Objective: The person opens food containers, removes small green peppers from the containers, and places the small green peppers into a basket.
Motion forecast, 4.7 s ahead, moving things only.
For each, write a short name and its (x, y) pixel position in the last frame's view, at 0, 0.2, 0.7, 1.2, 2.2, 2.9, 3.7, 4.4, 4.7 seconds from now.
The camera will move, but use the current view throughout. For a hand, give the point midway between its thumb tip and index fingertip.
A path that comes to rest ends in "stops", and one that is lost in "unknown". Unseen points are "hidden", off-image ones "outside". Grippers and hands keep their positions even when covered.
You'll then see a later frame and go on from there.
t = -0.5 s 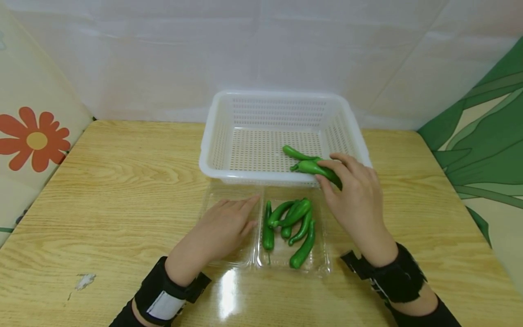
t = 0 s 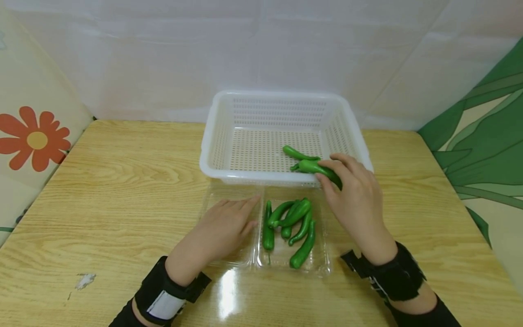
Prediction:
right hand: (331, 170) (333, 169) (335, 167) (333, 167) (324, 174) (314, 181) (307, 190) (304, 195) (303, 196)

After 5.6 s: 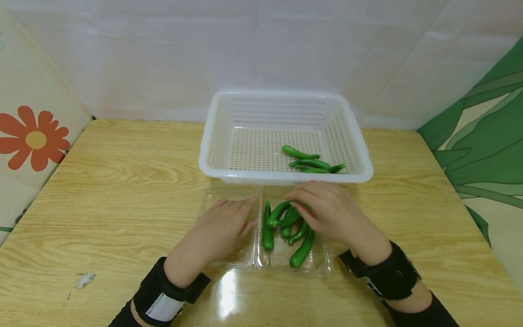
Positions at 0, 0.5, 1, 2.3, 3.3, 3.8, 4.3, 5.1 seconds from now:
right hand: (300, 202) (299, 204) (298, 205) (297, 208) (296, 207) (294, 209) (290, 218) (291, 218)

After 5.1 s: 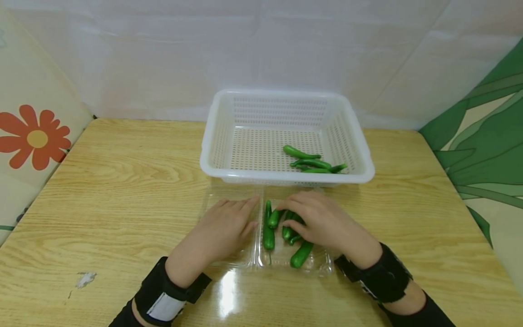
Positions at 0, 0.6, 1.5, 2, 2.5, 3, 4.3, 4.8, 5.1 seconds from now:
curved green pepper: (276, 214) (276, 214) (276, 220) (277, 222) (278, 222) (278, 220) (305, 197) (304, 186) (302, 183)
right hand: (292, 218) (290, 218) (287, 218) (288, 218) (289, 220) (288, 217) (302, 196) (309, 183) (310, 182)

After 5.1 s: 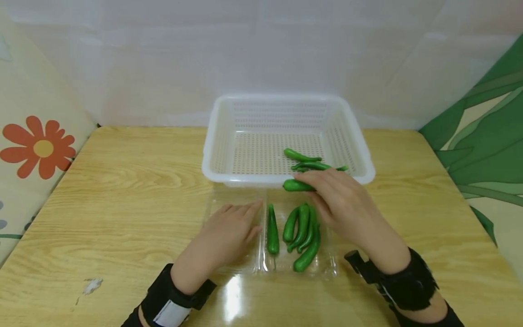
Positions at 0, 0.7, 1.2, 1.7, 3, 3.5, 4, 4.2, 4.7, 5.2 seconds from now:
curved green pepper: (302, 185) (303, 180) (307, 174) (314, 173) (307, 169) stops
right hand: (310, 184) (317, 177) (321, 176) (327, 173) (326, 174) (322, 177) (314, 184) (309, 188) (299, 205) (299, 214)

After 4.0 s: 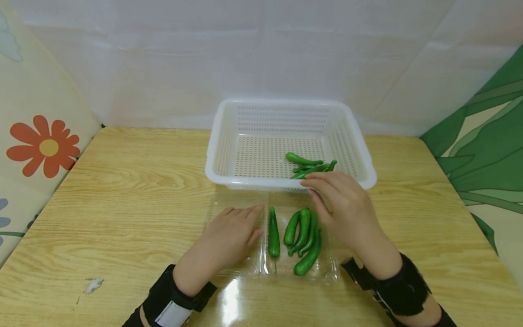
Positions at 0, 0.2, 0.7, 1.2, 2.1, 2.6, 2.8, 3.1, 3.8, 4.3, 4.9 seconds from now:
right hand: (316, 187) (311, 191) (300, 208) (301, 217) (310, 226) (312, 236) (312, 234) (311, 229) (310, 226) stops

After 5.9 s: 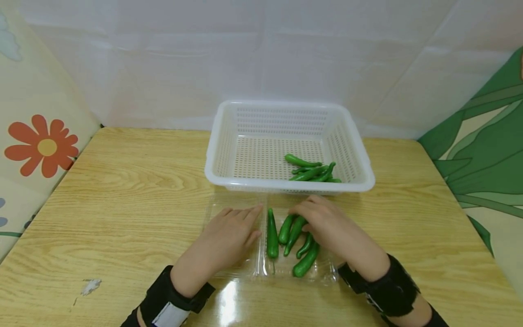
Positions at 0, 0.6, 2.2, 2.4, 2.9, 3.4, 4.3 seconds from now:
right hand: (308, 223) (310, 221) (303, 220) (301, 220) (299, 224) (298, 223) (295, 220)

